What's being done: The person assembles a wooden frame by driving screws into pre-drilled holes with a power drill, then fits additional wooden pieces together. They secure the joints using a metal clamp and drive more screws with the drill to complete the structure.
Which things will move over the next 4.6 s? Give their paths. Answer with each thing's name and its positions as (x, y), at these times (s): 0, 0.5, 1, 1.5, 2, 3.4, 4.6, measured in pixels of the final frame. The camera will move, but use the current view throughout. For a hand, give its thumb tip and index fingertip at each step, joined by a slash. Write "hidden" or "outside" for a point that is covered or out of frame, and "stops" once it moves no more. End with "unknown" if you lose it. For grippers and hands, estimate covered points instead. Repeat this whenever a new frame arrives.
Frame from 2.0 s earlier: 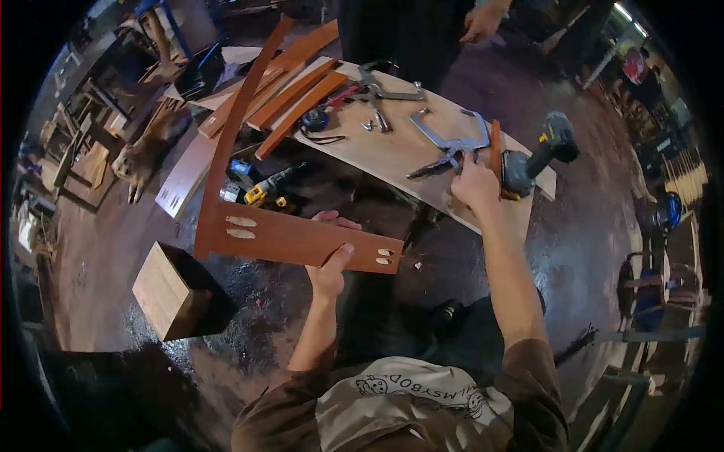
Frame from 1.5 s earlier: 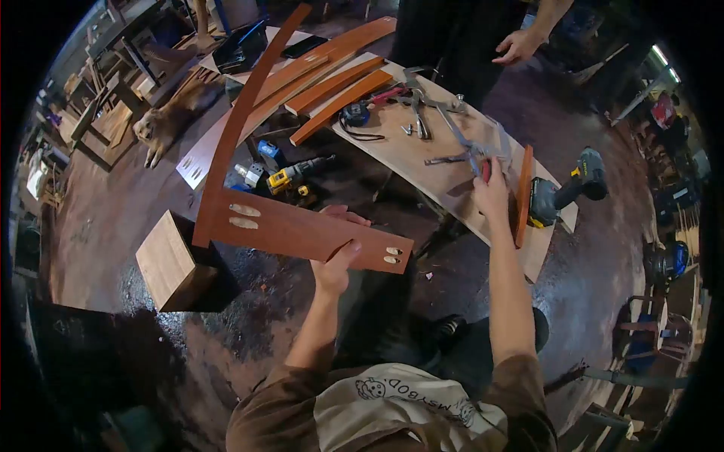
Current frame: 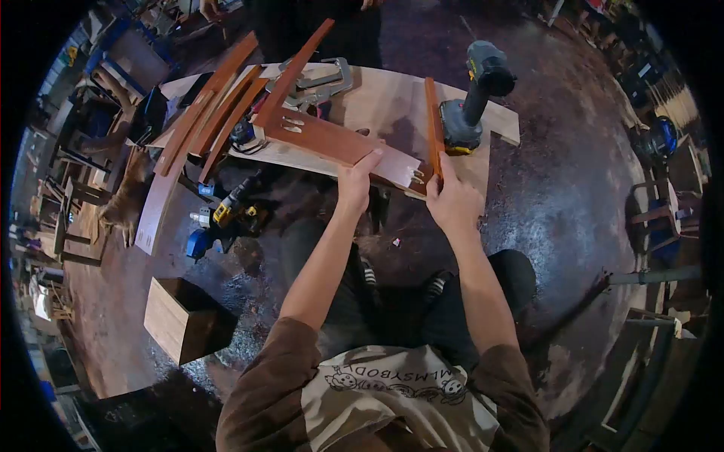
L-shaped wooden frame with pocket holes: (322, 138) (324, 132) (308, 160) (306, 219) (344, 206) (366, 151) (345, 148)
narrow reddish wooden leg: (432, 127) (418, 116) (405, 121) (387, 146) (417, 133) (429, 113) (440, 127)
black and yellow cordless impact driver: (475, 99) (475, 99) (475, 99) (475, 99) (475, 99) (513, 89) hidden
left hand: (380, 151)/(369, 134) (377, 139)/(366, 129) (328, 138)/(316, 110) (279, 99)/(271, 90) (278, 181)/(276, 139) (376, 176)/(383, 136) (387, 177)/(389, 138)
right hand: (435, 176)/(445, 150) (413, 176)/(420, 132) (392, 189)/(383, 146) (417, 242)/(398, 191) (434, 238)/(429, 192) (498, 88)/(508, 82) (448, 135)/(451, 117)

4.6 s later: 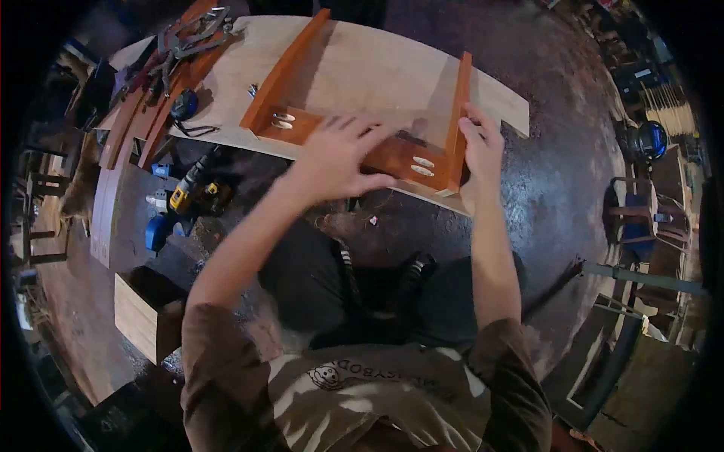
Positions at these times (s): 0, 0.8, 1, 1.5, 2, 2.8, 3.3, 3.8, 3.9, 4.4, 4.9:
narrow reddish wooden leg: (459, 119) (450, 119) (450, 120) (450, 118) (446, 116) (438, 114) (438, 112) (439, 111) (441, 111) (446, 108) (453, 111)
left hand: (388, 180)/(396, 129) (422, 184)/(420, 137) (423, 182)/(419, 137) (424, 180)/(418, 137) (422, 181)/(418, 138) (378, 173)/(382, 122) (380, 166)/(381, 123) (380, 167)/(382, 123) (380, 168)/(383, 124) (385, 165)/(385, 123) (388, 167)/(386, 125)
right hand: (462, 125)/(467, 102) (438, 194)/(452, 136) (436, 194)/(453, 137) (435, 193)/(453, 137) (433, 193)/(452, 136) (434, 193)/(452, 140) stops

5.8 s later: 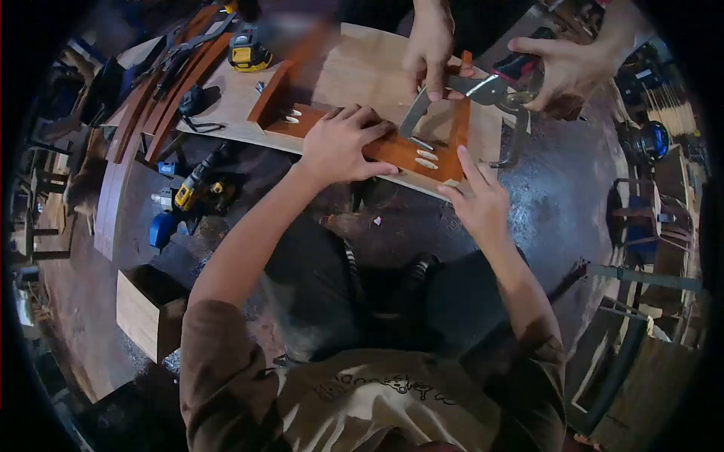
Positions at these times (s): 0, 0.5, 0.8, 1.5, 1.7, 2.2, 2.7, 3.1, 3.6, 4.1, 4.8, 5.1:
narrow reddish wooden leg: (460, 116) (462, 129) (461, 133) (459, 133) (458, 135) (455, 135) (464, 139) (463, 138) (464, 139) (462, 133) (462, 130) (462, 137)
left hand: (396, 168)/(390, 125) (394, 168)/(388, 126) (393, 167)/(387, 124) (393, 166)/(389, 122) (395, 169)/(383, 127) (393, 169)/(387, 123) (397, 167)/(392, 124) (403, 168)/(397, 127) (413, 170)/(402, 135) (410, 170)/(401, 132) (411, 168)/(404, 128) (416, 169)/(409, 132)
right hand: (448, 189)/(462, 147) (450, 188)/(456, 155) (449, 184)/(460, 157) (449, 183)/(459, 156) (453, 186)/(462, 159) (454, 182)/(462, 158) (452, 187)/(467, 156) (452, 185)/(462, 155) (452, 185)/(461, 155) (459, 187)/(451, 164) (461, 185)/(450, 167) (455, 183)/(457, 148)

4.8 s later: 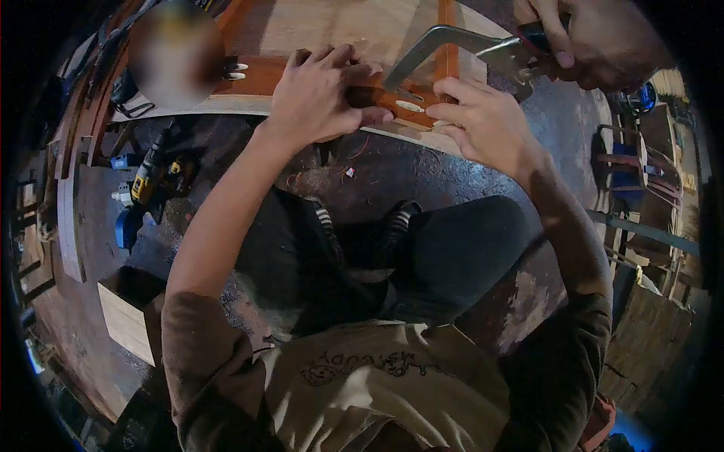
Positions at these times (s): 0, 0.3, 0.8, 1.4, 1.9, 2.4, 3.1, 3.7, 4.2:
L-shaped wooden frame with pocket holes: (297, 79) (304, 80) (314, 84) (298, 87) (407, 114) (404, 115) (405, 114) (313, 84) (344, 88)
narrow reddish wooden leg: (447, 62) (447, 71) (451, 95) (447, 114) (447, 122) (441, 113) (442, 106) (458, 107) (483, 103)
left hand: (384, 112)/(371, 64) (390, 113)/(378, 68) (399, 123)/(376, 82) (397, 116)/(378, 75) (402, 107)/(381, 71) (399, 122)/(383, 76) (402, 113)/(384, 75) (390, 100)/(374, 68) (407, 120)/(393, 77)
right hand: (449, 129)/(434, 108) (441, 126)/(441, 84) (445, 129)/(448, 100) (435, 130)/(442, 106) (435, 138)/(440, 106) (431, 136)/(436, 106) (438, 137)/(427, 107) (443, 132)/(426, 105) (495, 136)/(492, 110)

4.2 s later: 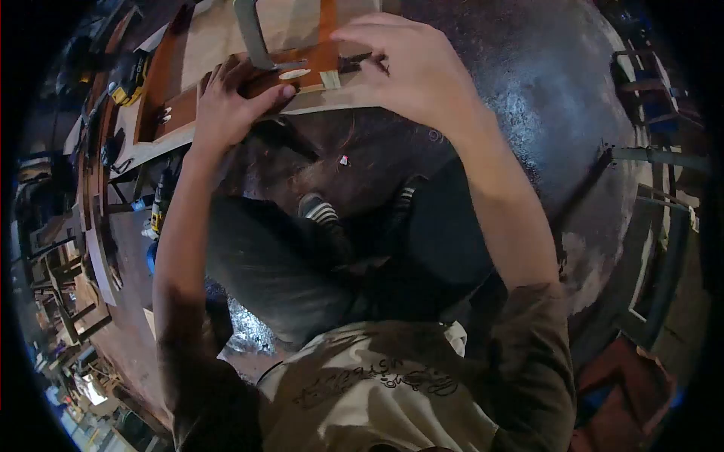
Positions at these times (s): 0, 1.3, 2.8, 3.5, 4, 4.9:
L-shaped wooden frame with pocket holes: (215, 96) (209, 98) (266, 80) stops
narrow reddish wooden leg: (328, 32) (321, 29) (418, 33) (423, 48) (428, 48) (428, 42)
left hand: (288, 91)/(268, 60) (290, 83)/(264, 55) (372, 74)/(335, 41) (372, 77)/(334, 41) (379, 79)/(347, 45) (378, 80)/(347, 48)
right hand: (373, 58)/(348, 32) (340, 77)/(317, 56) (438, 84)/(429, 83) (428, 55)/(420, 72) (432, 60)/(419, 75) (433, 62)/(421, 75)

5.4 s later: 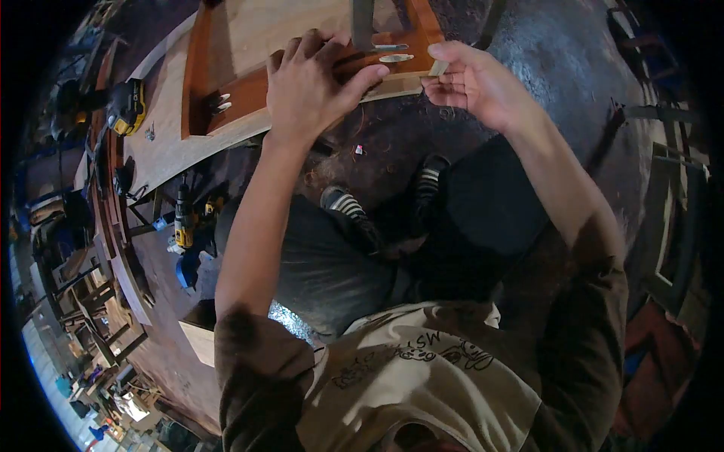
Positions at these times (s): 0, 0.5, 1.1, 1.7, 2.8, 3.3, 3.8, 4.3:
narrow reddish wooden leg: (427, 23) (423, 18) (422, 15) (419, 14) stops

